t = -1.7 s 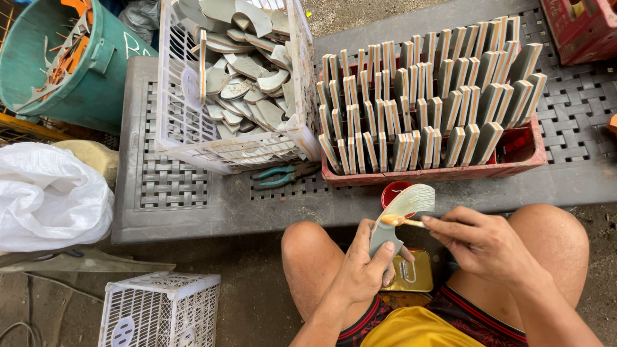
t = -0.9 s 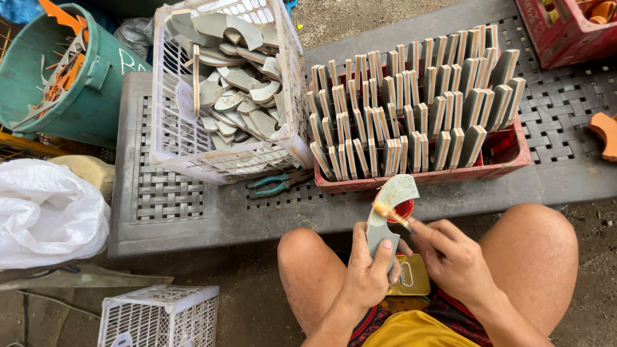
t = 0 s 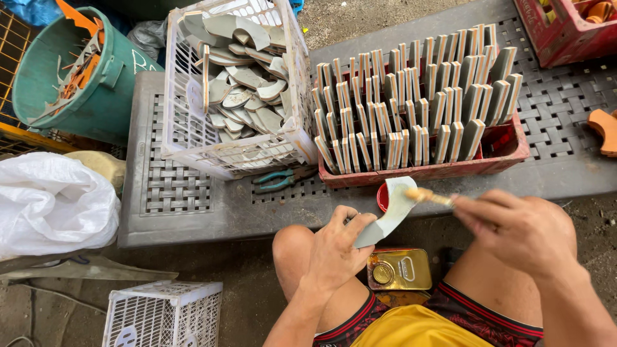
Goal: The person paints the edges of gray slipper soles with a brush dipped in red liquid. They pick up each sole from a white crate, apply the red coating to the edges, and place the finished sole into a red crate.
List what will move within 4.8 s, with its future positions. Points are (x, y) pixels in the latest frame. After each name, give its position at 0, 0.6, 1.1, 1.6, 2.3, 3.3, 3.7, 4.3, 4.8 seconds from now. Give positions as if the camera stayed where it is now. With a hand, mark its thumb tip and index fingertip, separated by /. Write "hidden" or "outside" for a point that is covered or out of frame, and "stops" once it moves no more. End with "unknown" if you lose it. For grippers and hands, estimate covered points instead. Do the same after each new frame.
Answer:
glue-coated toothbrush: (443, 200) (444, 197) (457, 192) (435, 216) (424, 222) (555, 156) (587, 175) (582, 182) (580, 179)
curved gray sole piece: (393, 214) (403, 226) (398, 221) (396, 212) (396, 206) (390, 203) (516, 149) (483, 157) (481, 164)
left hand: (370, 244)/(372, 218) (370, 246)/(378, 226) (373, 241)/(377, 221) (372, 234)/(371, 210) (370, 229)/(370, 207) (374, 240)/(370, 200) (486, 167)/(493, 123) (492, 152)/(480, 131) (488, 166)/(499, 131)
right hand: (458, 219)/(454, 208) (469, 213)/(459, 196) (480, 208)/(474, 192) (445, 234)/(443, 219) (447, 240)/(439, 221) (538, 172)/(545, 164) (560, 190)/(559, 179) (558, 196)/(555, 184) (557, 194)/(553, 182)

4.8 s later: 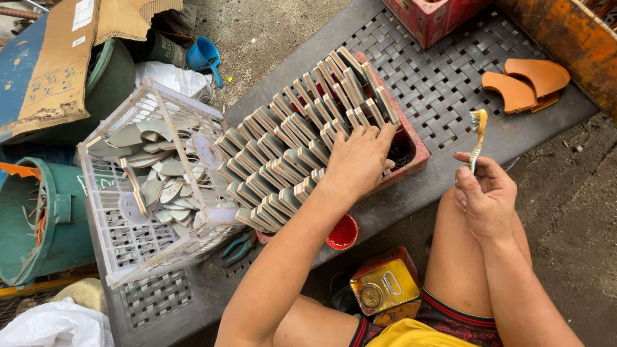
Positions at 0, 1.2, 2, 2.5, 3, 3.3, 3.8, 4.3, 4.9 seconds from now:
glue-coated toothbrush: (476, 148) (474, 144) (471, 142) (448, 152) (467, 177) (472, 199) (469, 162) (404, 228) (446, 208)
curved gray sole piece: (386, 168) (380, 153) (381, 163) stops
curved gray sole piece: hidden hidden hidden hidden hidden (158, 198) (261, 270) (300, 245) (305, 251)
left hand: (393, 167)/(387, 132) (381, 165)/(369, 134) (340, 166)/(319, 131) (175, 180)/(171, 182) (215, 164)/(209, 157) (139, 198)/(144, 188) (258, 245)/(252, 242) (288, 256)/(286, 246) (296, 271)/(289, 271)
right hand: (461, 171)/(458, 157) (457, 168)/(455, 154) (456, 164)/(455, 154) (439, 169)/(439, 169) (457, 182)/(456, 183) (468, 181)/(463, 174) (468, 195)/(473, 184) (408, 235)/(399, 212) (446, 224)/(442, 205)

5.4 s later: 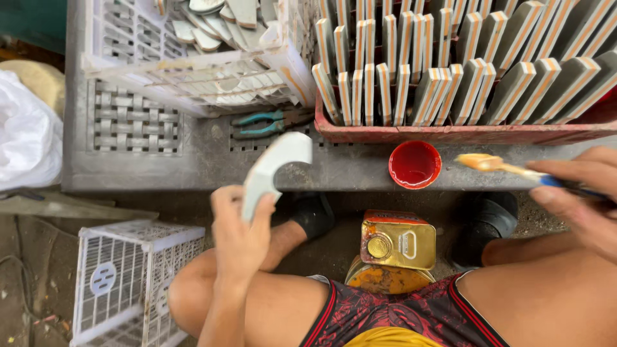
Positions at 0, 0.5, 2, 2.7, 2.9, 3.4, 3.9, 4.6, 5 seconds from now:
glue-coated toothbrush: (528, 174) (473, 170) (430, 209) (521, 126) (491, 111) (459, 92) (487, 70) (469, 81) (499, 72)
curved gray sole piece: (268, 166) (239, 157) (348, 89) (359, 92) (386, 103) (392, 101) (397, 101) (373, 96) (378, 94)
left hand: (264, 199)/(243, 198) (251, 206)/(242, 193) (359, 144)/(343, 131) (364, 145)/(358, 126) (389, 152)/(385, 134) (397, 154)/(393, 134) (398, 157)/(393, 134) (388, 154)/(377, 137) (383, 149)/(377, 130)
right hand: (540, 194)/(540, 167) (487, 194)/(489, 170) (454, 213)/(445, 207) (522, 147)/(529, 127) (498, 131)/(507, 107) (467, 115)/(469, 91) (485, 100)/(496, 68) (464, 115)/(475, 86) (494, 103)/(505, 73)

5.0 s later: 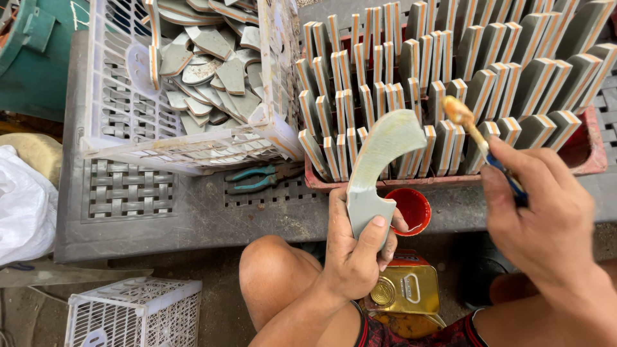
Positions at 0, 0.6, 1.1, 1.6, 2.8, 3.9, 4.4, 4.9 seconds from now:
glue-coated toothbrush: (483, 147) (446, 181) (448, 178) (416, 177) (511, 174) (477, 190) (469, 218) (455, 214)
curved gray sole piece: (371, 164) (384, 176) (380, 170) (376, 163) (422, 214) (409, 202) stops
left hand: (379, 216)/(373, 196) (384, 221)/(385, 193) (383, 216)/(382, 192) (382, 214)/(375, 189) (383, 242)/(389, 211) (378, 233)/(377, 201) stops
right hand: (481, 174)/(488, 148) (479, 196)/(456, 174) (465, 197)/(454, 173) (438, 192)/(434, 160) (520, 193)/(513, 174) (497, 206)/(491, 188) (486, 222)/(472, 203) (484, 226)/(471, 207)

